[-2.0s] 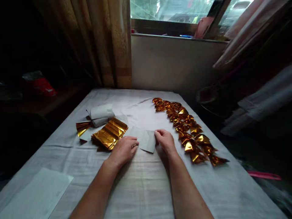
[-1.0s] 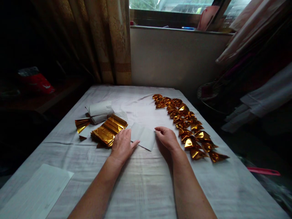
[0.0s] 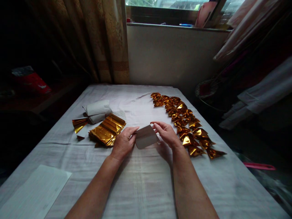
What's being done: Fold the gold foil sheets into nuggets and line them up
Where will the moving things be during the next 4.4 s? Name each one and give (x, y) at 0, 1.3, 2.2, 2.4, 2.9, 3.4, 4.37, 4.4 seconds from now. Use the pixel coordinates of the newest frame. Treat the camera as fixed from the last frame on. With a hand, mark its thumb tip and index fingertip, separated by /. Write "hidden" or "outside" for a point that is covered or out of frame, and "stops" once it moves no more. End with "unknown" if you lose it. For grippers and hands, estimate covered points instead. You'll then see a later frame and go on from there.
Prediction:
gold foil sheet with white backing: (146, 137) (143, 134) (143, 133) (143, 133) (143, 133) (142, 133) (142, 141) (142, 141)
left hand: (134, 134)/(140, 128) (139, 134)/(141, 130) (133, 134)/(131, 125) (140, 138)/(143, 131) (147, 147)/(146, 135) (145, 151)/(145, 137) (142, 169)/(142, 150) (141, 169)/(142, 151)
right hand: (152, 124)/(150, 123) (144, 133)/(143, 134) (152, 132)/(151, 135) (152, 132)/(151, 135) (152, 131)/(152, 129) (148, 138)/(149, 138) (154, 146)/(155, 142) (155, 146)/(155, 141)

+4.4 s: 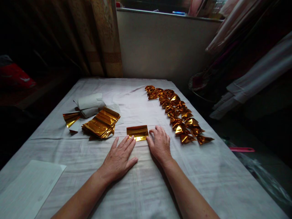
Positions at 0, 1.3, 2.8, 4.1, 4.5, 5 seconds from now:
left hand: (137, 158)/(137, 141) (131, 142)/(132, 138) (138, 150)/(141, 143) (130, 146)/(132, 145) (129, 145)/(131, 145) (136, 148)/(139, 138)
right hand: (149, 136)/(150, 132) (143, 139)/(141, 136) (142, 138)/(144, 138) (146, 139)/(147, 129) (146, 139)/(147, 138) (145, 134)/(144, 137)

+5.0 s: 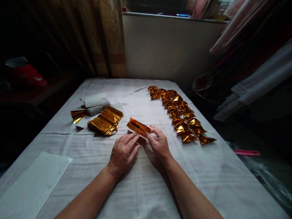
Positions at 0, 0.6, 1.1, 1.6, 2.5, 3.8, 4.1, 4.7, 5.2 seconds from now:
gold foil sheet with white backing: (139, 128) (135, 130) (136, 134) (136, 133) (136, 138) stops
left hand: (138, 145)/(141, 135) (140, 143)/(139, 138) (125, 137)/(131, 132) (129, 140)/(135, 137) (132, 145)/(131, 146) (140, 152)/(143, 145) (136, 153)/(141, 146) (132, 152)/(135, 149) (130, 146)/(129, 136)
right hand: (147, 132)/(145, 135) (140, 139)/(136, 139) (146, 135)/(149, 121) (144, 138)/(141, 137) (146, 143)/(144, 143) (144, 140)/(146, 136) (147, 138)/(146, 136) (144, 140)/(146, 140) (146, 142)/(146, 133)

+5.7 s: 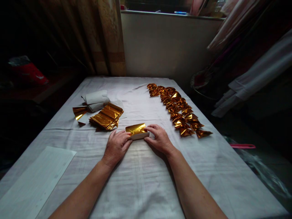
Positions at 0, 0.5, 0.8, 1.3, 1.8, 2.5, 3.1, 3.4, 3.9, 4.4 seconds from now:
gold foil sheet with white backing: (137, 131) (136, 137) (138, 138) (138, 138) (138, 137) (138, 140) (138, 137) stops
left hand: (130, 140)/(132, 138) (126, 135)/(126, 130) (125, 134)/(122, 122) (138, 149)/(138, 137) (136, 149)/(138, 137) (135, 147)/(135, 146) (129, 139)/(135, 131) (132, 142)/(137, 138) (136, 149)/(140, 142) (136, 148)/(141, 142)
right hand: (146, 137)/(143, 130) (145, 131)/(143, 133) (146, 130)/(144, 132) (148, 132)/(147, 125) (148, 143)/(144, 139) (147, 144)/(144, 144) (146, 136)/(148, 140) (145, 136)/(148, 139) (145, 135)/(149, 139) (143, 138)/(148, 140)

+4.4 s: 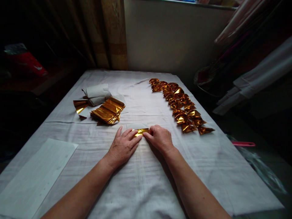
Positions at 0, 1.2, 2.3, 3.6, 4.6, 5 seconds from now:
gold foil sheet with white backing: (140, 131) (136, 132) (136, 129) (140, 119) stops
left hand: (138, 143)/(142, 137) (128, 145)/(132, 139) (128, 139)/(131, 134) (134, 124)/(134, 125) (134, 128)/(138, 126) (133, 128)/(136, 126)
right hand: (144, 132)/(149, 135) (144, 132)/(142, 132) (145, 137)/(143, 131) (139, 125)/(138, 126) stops

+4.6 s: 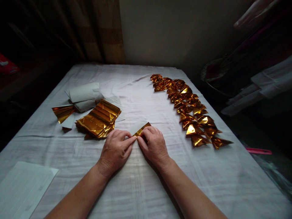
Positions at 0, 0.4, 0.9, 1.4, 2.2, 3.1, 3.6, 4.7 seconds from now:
left hand: (132, 142)/(137, 138) (131, 143)/(135, 139) (129, 142)/(132, 140) (132, 142)/(133, 140) (136, 143)/(133, 139) (137, 147)/(141, 142) (138, 149)/(143, 142) (137, 150)/(142, 144)
right hand: (139, 136)/(141, 138) (140, 136)/(140, 137) (142, 136)/(140, 139) (153, 131)/(149, 128) (148, 137)/(143, 134) (146, 137)/(145, 138) stops

